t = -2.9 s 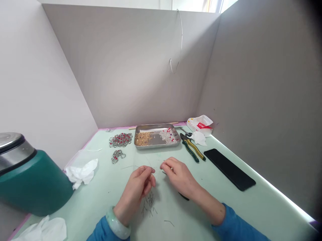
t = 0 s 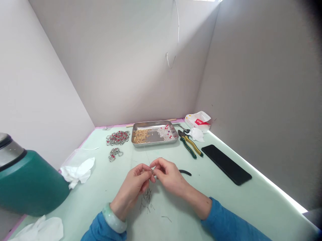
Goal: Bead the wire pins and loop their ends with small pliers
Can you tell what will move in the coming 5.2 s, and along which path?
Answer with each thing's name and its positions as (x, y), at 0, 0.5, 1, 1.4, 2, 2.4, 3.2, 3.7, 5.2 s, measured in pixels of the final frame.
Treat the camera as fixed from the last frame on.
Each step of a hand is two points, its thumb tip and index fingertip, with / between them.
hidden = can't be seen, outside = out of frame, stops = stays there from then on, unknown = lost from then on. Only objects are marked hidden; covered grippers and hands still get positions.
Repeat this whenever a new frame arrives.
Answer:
small black-handled pliers: (185, 172) (185, 172) (185, 172) (185, 172) (172, 176) (169, 172) (152, 174) stops
thin wire pin piece: (153, 171) (152, 170) (153, 171) (153, 171) (150, 170) (148, 170) (145, 165) stops
left hand: (153, 175)/(152, 175) (152, 174)/(152, 175) (155, 173)/(154, 175) (154, 172)/(154, 177) (151, 169)/(150, 174) (149, 168)/(149, 175) (144, 165)/(144, 167) (146, 165)/(145, 166) (146, 163)/(148, 165)
right hand: (157, 171)/(151, 168) (155, 170)/(150, 169) (157, 169)/(155, 170) (156, 169)/(155, 169) (174, 177)/(176, 173) (176, 178)/(175, 177) (159, 179)/(159, 185) stops

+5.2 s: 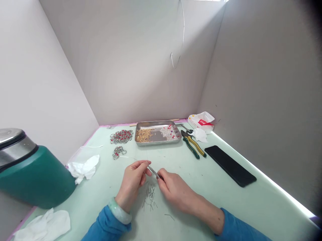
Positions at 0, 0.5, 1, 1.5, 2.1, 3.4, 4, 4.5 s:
small black-handled pliers: (156, 174) (156, 172) (156, 172) (168, 169) (187, 171) stops
thin wire pin piece: (148, 165) (147, 164) (148, 164) (150, 163) (155, 169) (158, 166) stops
left hand: (150, 161)/(151, 163) (148, 160)/(151, 161) (149, 160)/(151, 161) (150, 161)/(151, 164) (157, 170)/(156, 168) (158, 167)/(160, 169) (160, 170)/(161, 172) (159, 169)/(160, 172)
right hand: (160, 179)/(162, 183) (162, 178)/(164, 183) (160, 178)/(162, 183) (171, 172)/(171, 174) (158, 173)/(157, 174) (160, 163)/(161, 167) stops

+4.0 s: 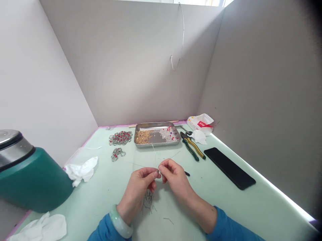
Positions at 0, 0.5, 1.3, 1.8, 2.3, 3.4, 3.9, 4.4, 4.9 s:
small black-handled pliers: (187, 174) (187, 174) (187, 174) (187, 174) (187, 174) (172, 178) (170, 172) (161, 170) (162, 172)
thin wire pin piece: (159, 171) (157, 170) (161, 172) (161, 173) (161, 172) (151, 161) (148, 159) (154, 165) (154, 166)
left hand: (159, 172)/(160, 175) (158, 172)/(159, 175) (161, 175)/(162, 182) (161, 176)/(161, 183) (162, 177)/(161, 185) (150, 167)/(150, 170) (147, 165)/(148, 168) (152, 167)/(153, 172) (152, 167)/(153, 172)
right hand: (160, 166)/(161, 170) (159, 167)/(160, 169) (164, 167)/(160, 168) (163, 167)/(160, 167) (163, 167)/(160, 165) (173, 179)/(166, 178) (167, 166)/(161, 166) (164, 175)/(163, 182) (165, 175)/(164, 181)

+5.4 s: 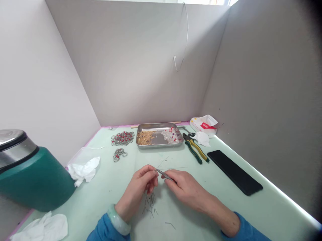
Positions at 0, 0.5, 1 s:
thin wire pin piece: (157, 169) (159, 176) (159, 176)
left hand: (156, 172)/(157, 177) (158, 178)/(158, 184) (160, 179)/(159, 185)
right hand: (169, 179)/(166, 186) (175, 183)/(178, 190) (174, 182)/(173, 188)

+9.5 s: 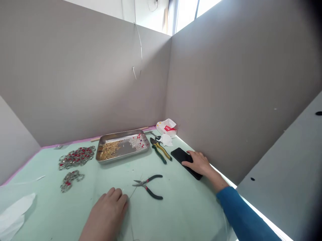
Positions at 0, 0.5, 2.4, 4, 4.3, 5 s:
thin wire pin piece: (132, 194) (134, 191) hidden (124, 183) (125, 182) (122, 185)
right hand: (184, 161)/(188, 152) (183, 162)/(186, 154) (161, 172)/(153, 168) (123, 175)/(124, 178) (124, 176)/(123, 179) (124, 181)/(123, 184)

